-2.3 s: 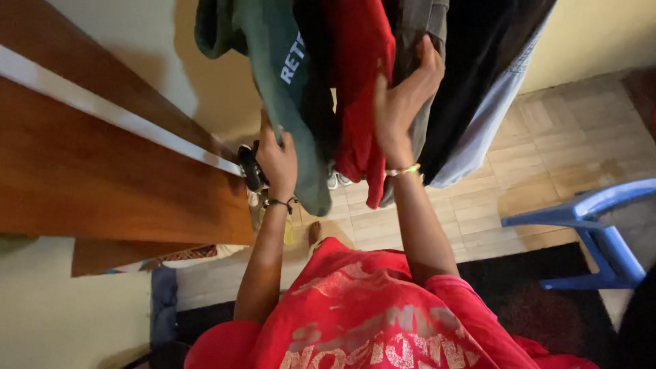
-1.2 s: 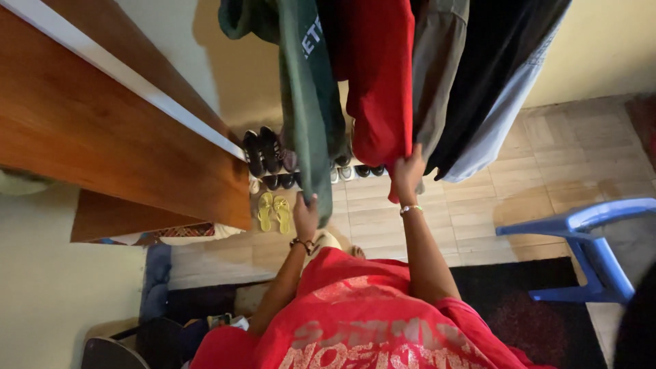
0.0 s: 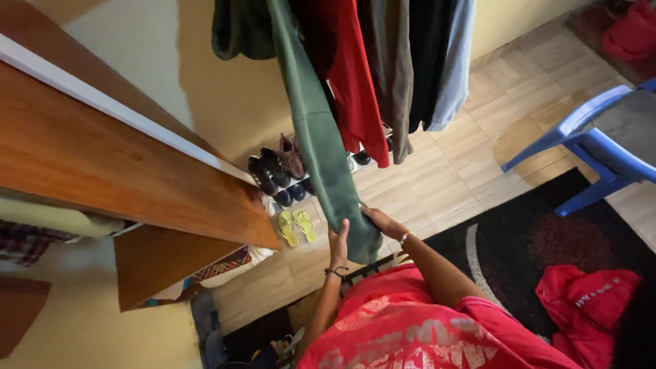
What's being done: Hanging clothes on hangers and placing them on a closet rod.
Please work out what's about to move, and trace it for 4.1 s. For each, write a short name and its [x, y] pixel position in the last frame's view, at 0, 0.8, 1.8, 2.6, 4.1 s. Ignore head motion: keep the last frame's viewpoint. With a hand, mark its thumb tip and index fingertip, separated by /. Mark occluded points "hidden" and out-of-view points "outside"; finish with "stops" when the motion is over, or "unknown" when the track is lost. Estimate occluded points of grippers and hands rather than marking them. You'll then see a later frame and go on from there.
green hoodie: [313, 118] [319, 146] [347, 139] [320, 125] [303, 95]
left hand: [346, 220]/[346, 213] [371, 254]/[371, 252] [400, 252]/[404, 259] [371, 245]/[367, 246] [332, 102]/[319, 71]
right hand: [362, 205]/[355, 214] [382, 248]/[379, 248] [407, 231]/[409, 225] [403, 222]/[407, 217] [313, 26]/[322, 11]

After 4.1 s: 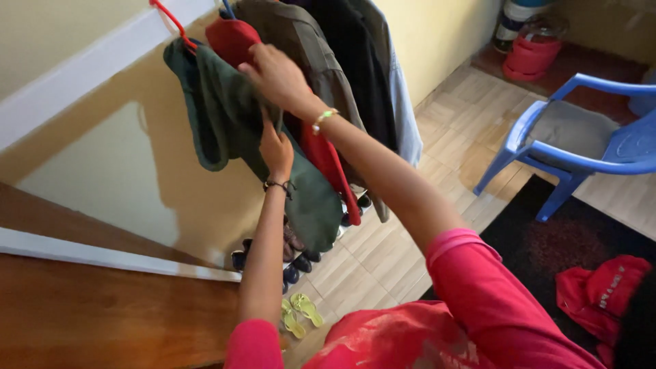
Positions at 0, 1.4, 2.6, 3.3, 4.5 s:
green hoodie: [251, 128] [264, 120] [394, 304] stops
left hand: [278, 133]/[262, 105] [326, 194]/[320, 203] [556, 262]/[563, 266] outside outside
right hand: [243, 66]/[252, 52] [312, 165]/[309, 152] [536, 263]/[546, 255] outside outside

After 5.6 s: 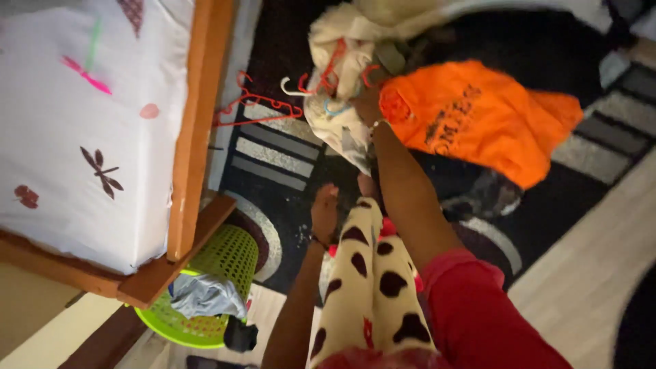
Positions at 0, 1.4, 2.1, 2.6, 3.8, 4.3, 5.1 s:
orange printed hoodie: [477, 118] outside outside outside hidden hidden hidden
left hand: [332, 195]/[332, 187] outside outside outside unknown
right hand: [362, 108]/[369, 104] outside outside outside unknown

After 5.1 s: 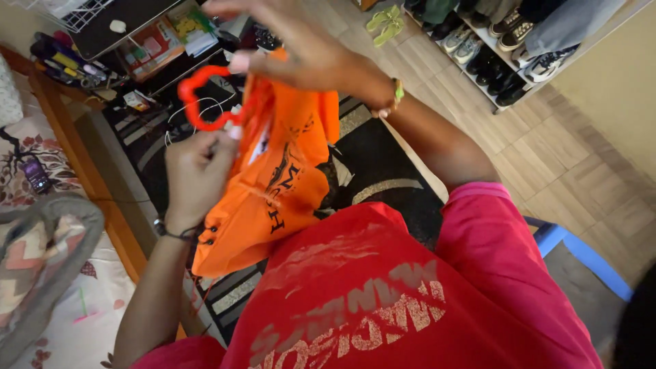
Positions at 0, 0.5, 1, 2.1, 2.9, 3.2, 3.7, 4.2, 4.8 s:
orange printed hoodie: [277, 164] [290, 168] [311, 129] [307, 133] [309, 161] [298, 186] [277, 194] [215, 168] [216, 179]
red plastic hanger: [231, 115] [260, 107] [327, 53] hidden [319, 123] [314, 154] [260, 171] [201, 174] [180, 177]
left hand: [234, 133]/[231, 145] [224, 145]/[218, 141] [192, 150]/[179, 142] [181, 151]/[180, 145] [301, 161]/[281, 165] [287, 190]/[256, 206] [240, 210]/[213, 230] [189, 201]/[179, 204] [172, 210]/[161, 213]
right hand: [241, 52]/[218, 3] [248, 121]/[266, 96] [301, 11]/[321, 20] unknown

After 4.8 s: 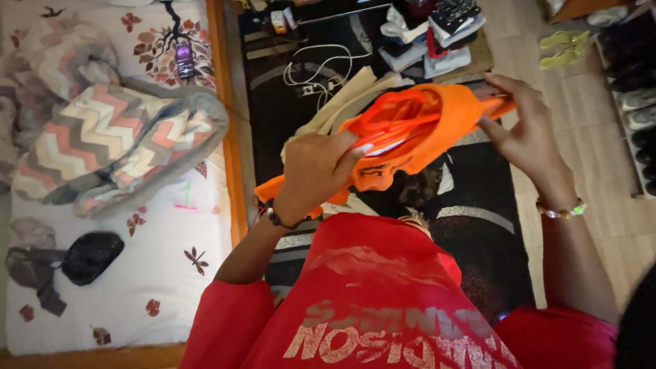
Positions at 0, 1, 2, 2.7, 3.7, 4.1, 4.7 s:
orange printed hoodie: [405, 138] [418, 150] [418, 146] [400, 142] [406, 116] [445, 146] [471, 143]
red plastic hanger: [387, 123] [365, 139] [321, 125] [304, 107] [333, 111] [499, 189] [495, 180]
left hand: [362, 149]/[350, 147] [344, 156]/[330, 149] [309, 141]/[295, 139] [298, 128]/[285, 125] [339, 135]/[324, 139] [465, 214]/[467, 191] [389, 140]/[389, 137]
right hand: [475, 121]/[492, 76] [528, 176]/[526, 174] [508, 229]/[516, 235] [525, 246]/[520, 246] [510, 195]/[519, 190] [460, 190]/[469, 181] [484, 155]/[481, 162]

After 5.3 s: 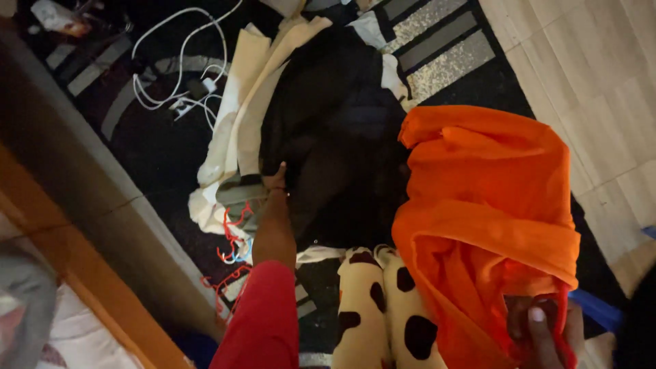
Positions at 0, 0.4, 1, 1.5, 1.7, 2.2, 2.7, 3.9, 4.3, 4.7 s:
orange printed hoodie: [487, 225] [472, 243] [492, 360] outside outside outside outside outside outside outside
red plastic hanger: [559, 323] [540, 350] outside outside outside outside outside hidden hidden hidden
black garment: [333, 138] [335, 146] [351, 217] [329, 324] [345, 350] outside outside outside outside [612, 348]
left hand: [286, 156]/[259, 155] [275, 158]/[277, 155] [289, 168]/[289, 160] outside/[296, 350] outside outside unknown
right hand: [537, 309]/[533, 304] [514, 314]/[517, 302] outside outside outside outside outside unknown

